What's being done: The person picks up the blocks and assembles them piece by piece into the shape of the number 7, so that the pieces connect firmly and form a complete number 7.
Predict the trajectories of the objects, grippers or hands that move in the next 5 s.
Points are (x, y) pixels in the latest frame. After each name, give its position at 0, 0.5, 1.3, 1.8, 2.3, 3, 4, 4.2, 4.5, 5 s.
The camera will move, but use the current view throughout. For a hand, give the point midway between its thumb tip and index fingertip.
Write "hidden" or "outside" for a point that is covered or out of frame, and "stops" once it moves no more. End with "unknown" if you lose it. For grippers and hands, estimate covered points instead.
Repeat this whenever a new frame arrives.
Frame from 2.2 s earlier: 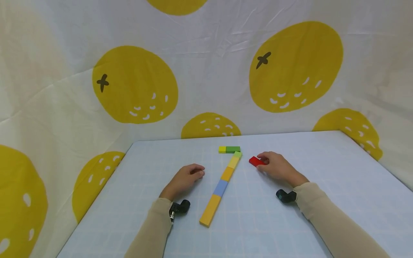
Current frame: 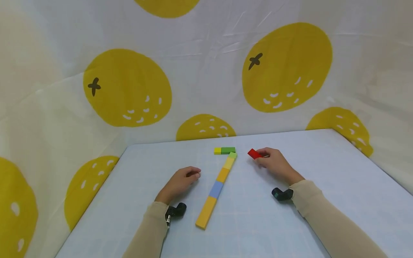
red rectangular block: (255, 155) (249, 153) (241, 150) (236, 148) (230, 144) (222, 140) (215, 140) (214, 141) (213, 142) (208, 142)
left hand: (199, 175) (199, 175) (197, 177) (193, 182) (191, 185) (193, 186) stops
right hand: (256, 157) (250, 155) (242, 153) (238, 150) (231, 146) (223, 141) (216, 142) (215, 142) (214, 144) (209, 144)

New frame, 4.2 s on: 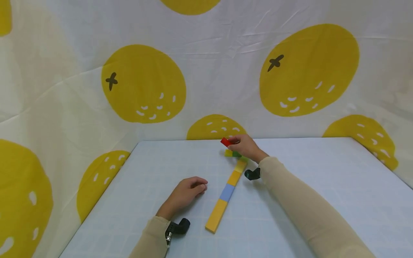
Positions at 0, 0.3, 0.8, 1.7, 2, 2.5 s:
red rectangular block: (226, 143) (226, 144) (220, 143) (215, 147) stops
right hand: (227, 144) (226, 146) (221, 145) (216, 149) stops

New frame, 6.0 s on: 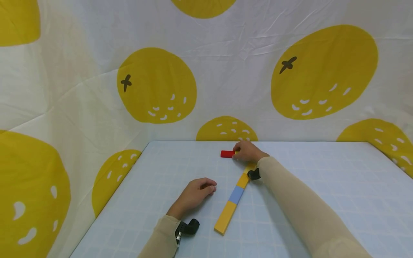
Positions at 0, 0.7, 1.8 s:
right hand: (232, 156) (233, 156) (246, 144)

